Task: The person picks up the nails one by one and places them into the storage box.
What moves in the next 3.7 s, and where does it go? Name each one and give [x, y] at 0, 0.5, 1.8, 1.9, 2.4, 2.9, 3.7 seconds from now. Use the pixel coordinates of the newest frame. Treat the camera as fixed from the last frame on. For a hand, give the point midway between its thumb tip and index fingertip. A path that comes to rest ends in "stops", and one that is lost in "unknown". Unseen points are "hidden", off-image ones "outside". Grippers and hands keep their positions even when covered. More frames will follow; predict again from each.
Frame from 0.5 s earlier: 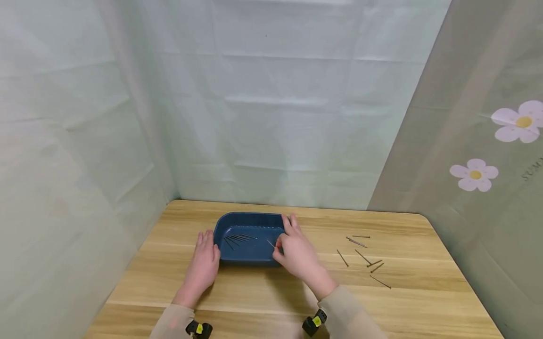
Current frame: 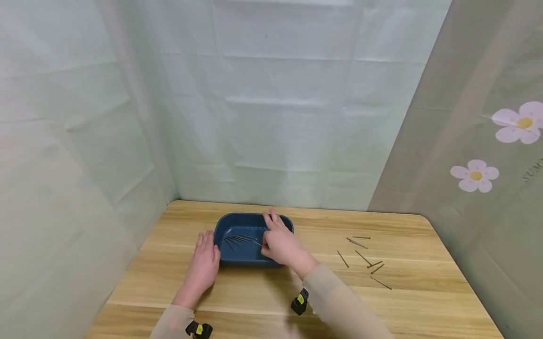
thin metal nail: [259, 244] [246, 248] [245, 252] stops
right hand: [257, 249] [245, 253] [243, 253] [242, 253] [241, 251] [241, 249] [260, 249]

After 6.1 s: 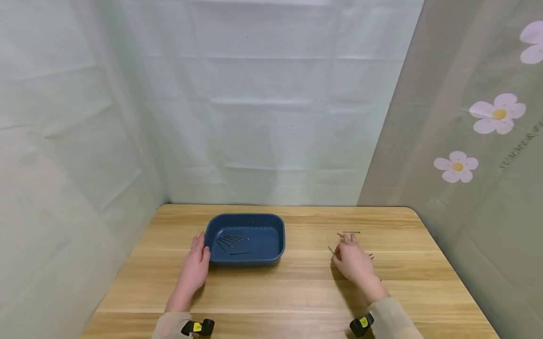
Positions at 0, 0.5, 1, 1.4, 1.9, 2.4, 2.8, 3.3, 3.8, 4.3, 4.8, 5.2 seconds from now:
thin metal nail: [332, 250] [331, 251] [331, 252] [331, 252] [331, 252] [330, 252] [324, 251] [313, 246] [305, 239] [277, 241] [253, 247] [244, 249]
right hand: [328, 259] [330, 259] [331, 261] [330, 260] [331, 260] [331, 259] [325, 257] [312, 251] [304, 244] [277, 244] [251, 250] [243, 249]

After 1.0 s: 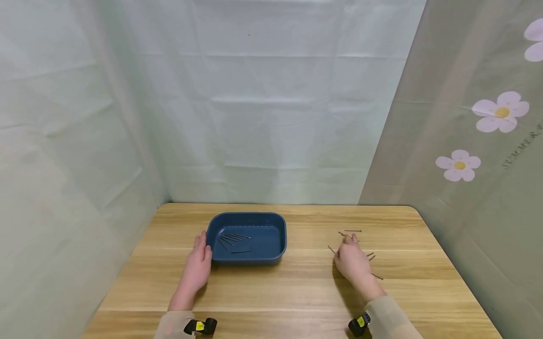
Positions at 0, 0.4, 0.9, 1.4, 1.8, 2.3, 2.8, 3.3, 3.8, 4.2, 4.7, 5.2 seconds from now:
thin metal nail: [333, 250] [332, 251] [332, 251] [332, 250] [326, 250] [315, 245] [307, 238] [278, 240] [254, 246] [246, 247] [243, 249] [240, 248]
right hand: [332, 259] [332, 259] [332, 259] [332, 258] [326, 256] [313, 250] [305, 243] [278, 243] [253, 249] [244, 248] [243, 248] [239, 247]

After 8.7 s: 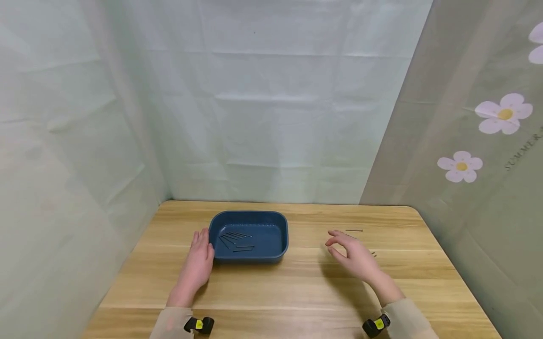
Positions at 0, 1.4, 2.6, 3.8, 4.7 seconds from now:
thin metal nail: hidden [372, 273] [371, 272] [344, 256] [303, 242]
right hand: [319, 249] [370, 280] [369, 280] [343, 262] [301, 247]

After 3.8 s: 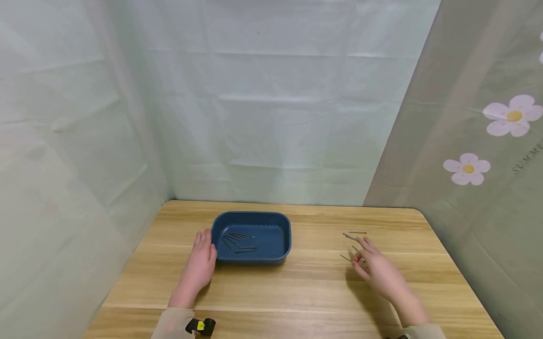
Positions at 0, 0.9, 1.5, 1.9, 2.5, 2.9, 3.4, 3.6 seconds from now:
thin metal nail: [347, 259] [306, 244] [273, 241] [263, 244] [255, 243] [251, 243] stops
right hand: [346, 265] [304, 249] [272, 244] [261, 246] [254, 243] [251, 240] stops

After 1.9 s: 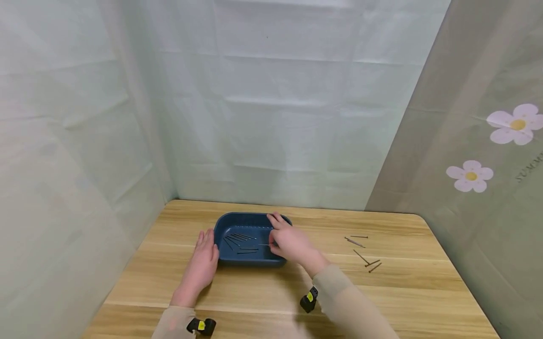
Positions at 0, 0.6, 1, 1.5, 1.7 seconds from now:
thin metal nail: [265, 245] [257, 244] [253, 244] stops
right hand: [263, 247] [256, 244] [253, 241] stops

